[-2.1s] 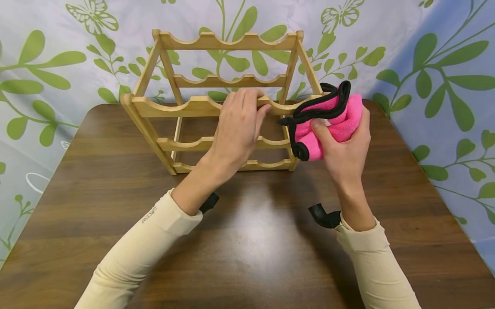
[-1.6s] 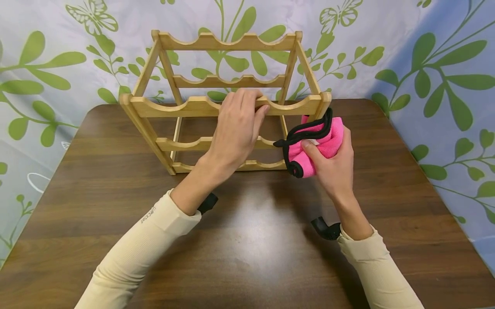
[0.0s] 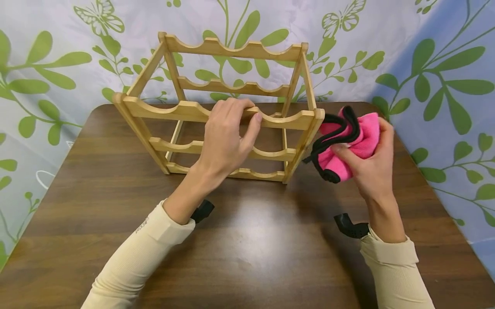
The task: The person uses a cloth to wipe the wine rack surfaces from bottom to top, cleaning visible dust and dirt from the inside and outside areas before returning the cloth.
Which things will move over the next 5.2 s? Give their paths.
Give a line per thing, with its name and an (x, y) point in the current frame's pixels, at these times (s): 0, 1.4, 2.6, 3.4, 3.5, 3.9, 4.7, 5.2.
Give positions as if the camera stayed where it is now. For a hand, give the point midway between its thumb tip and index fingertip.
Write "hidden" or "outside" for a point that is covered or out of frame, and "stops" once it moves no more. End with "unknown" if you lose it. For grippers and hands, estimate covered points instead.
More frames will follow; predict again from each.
wooden wine rack: (222, 108) (217, 113) (218, 114) (220, 114) (220, 114) (217, 116) stops
pink cloth with black trim: (346, 142) (305, 115) (305, 114) (305, 114) (305, 114) (301, 111) (298, 108) (300, 106)
left hand: (260, 111) (246, 119) (244, 121) (243, 122) (242, 123) (235, 126) (223, 130) (217, 130)
right hand: (352, 133) (321, 105) (320, 98) (319, 99) (319, 98) (313, 98) stops

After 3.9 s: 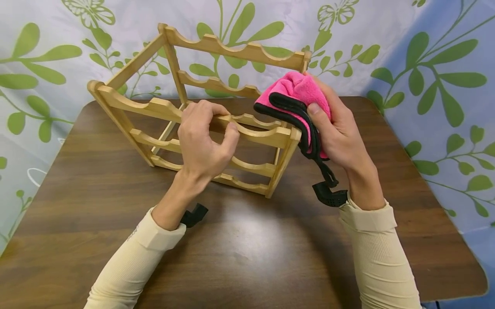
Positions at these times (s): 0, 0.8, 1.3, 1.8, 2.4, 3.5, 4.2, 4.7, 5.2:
pink cloth with black trim: (297, 105) (294, 102) (296, 100) (301, 99) (301, 100) (302, 107) (359, 85) (326, 95) (322, 101)
left hand: (231, 120) (218, 124) (212, 124) (208, 126) (192, 128) (191, 121) (246, 154) (246, 159) (230, 160)
right hand: (309, 91) (305, 96) (307, 94) (312, 95) (310, 96) (307, 108) (369, 78) (320, 87) (323, 93)

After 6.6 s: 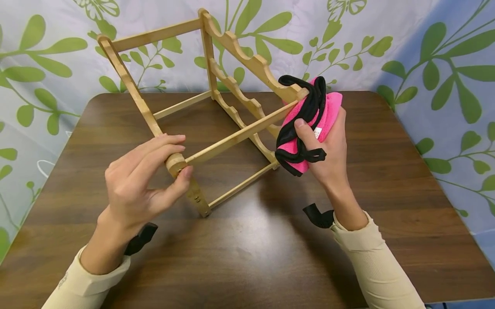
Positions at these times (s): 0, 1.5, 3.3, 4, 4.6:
wooden wine rack: (203, 108) (202, 108) (191, 108) stops
pink cloth with black trim: (309, 123) (295, 149) hidden (268, 108) (269, 103)
left hand: (187, 156) (242, 135) (184, 136) (187, 136) (184, 134)
right hand: (312, 112) (300, 139) unknown

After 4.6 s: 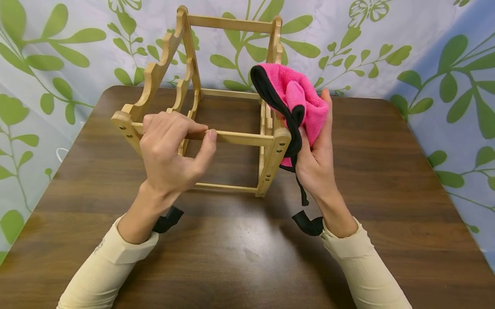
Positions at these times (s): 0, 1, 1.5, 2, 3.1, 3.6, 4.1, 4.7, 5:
wooden wine rack: (215, 105) (218, 106) (219, 107) (221, 107) (226, 107) (231, 107) (236, 106) (240, 108) (244, 107)
pink cloth with black trim: (292, 105) (287, 96) (289, 96) (287, 103) (290, 100) (296, 99) (302, 97) (307, 97) (309, 96)
left hand: (209, 132) (197, 129) (194, 129) (278, 149) (254, 152) (248, 153) (237, 154) (227, 150) (220, 148)
right hand: (311, 107) (300, 101) (302, 98) (292, 109) (291, 102) (297, 102) (305, 100) (311, 96) (316, 94)

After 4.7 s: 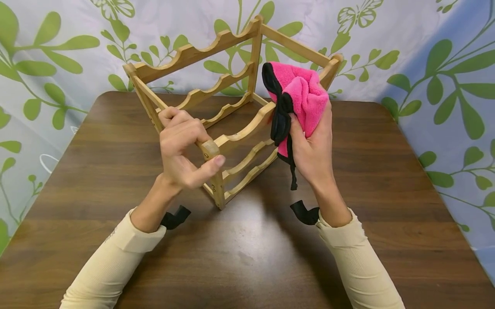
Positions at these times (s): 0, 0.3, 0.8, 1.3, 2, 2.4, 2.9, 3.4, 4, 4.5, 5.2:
wooden wine rack: (230, 111) (233, 110) (233, 109) (232, 107) (233, 107) (233, 107) (232, 107) (233, 105) (242, 104) (244, 102) (246, 101)
pink cloth with black trim: (296, 100) (299, 99) (304, 97) (306, 97) (322, 101) (329, 97) (339, 86) (323, 95) (317, 109) (296, 116) (257, 111)
left hand: (218, 152) (210, 150) (193, 146) (180, 138) (180, 137) (187, 133) (176, 116) (170, 109) (167, 102) (164, 93) (164, 86)
right hand: (301, 99) (306, 97) (307, 98) (312, 99) (323, 99) (336, 97) (358, 82) (336, 87) (323, 102) (303, 110) (256, 122)

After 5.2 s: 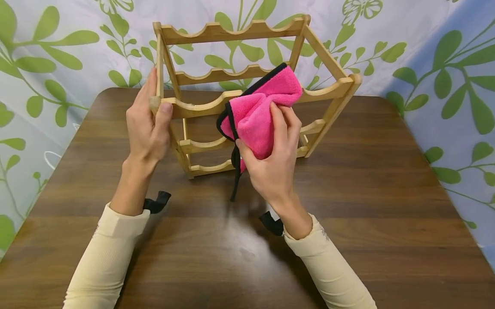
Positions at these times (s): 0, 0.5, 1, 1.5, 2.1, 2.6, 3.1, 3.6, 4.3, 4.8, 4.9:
pink cloth with black trim: (258, 108) (241, 111) (198, 113) (199, 112) (216, 116) (234, 112) (254, 110) (258, 113) (292, 113) (336, 117) (337, 114)
left hand: (163, 82) (163, 82) (167, 81) (173, 98) (173, 97) (172, 96) (169, 93) (168, 91) (171, 90) stops
right hand: (257, 119) (240, 127) (200, 142) (203, 138) (222, 131) (250, 121) (268, 114) (276, 115) (314, 109) (358, 110) (360, 109)

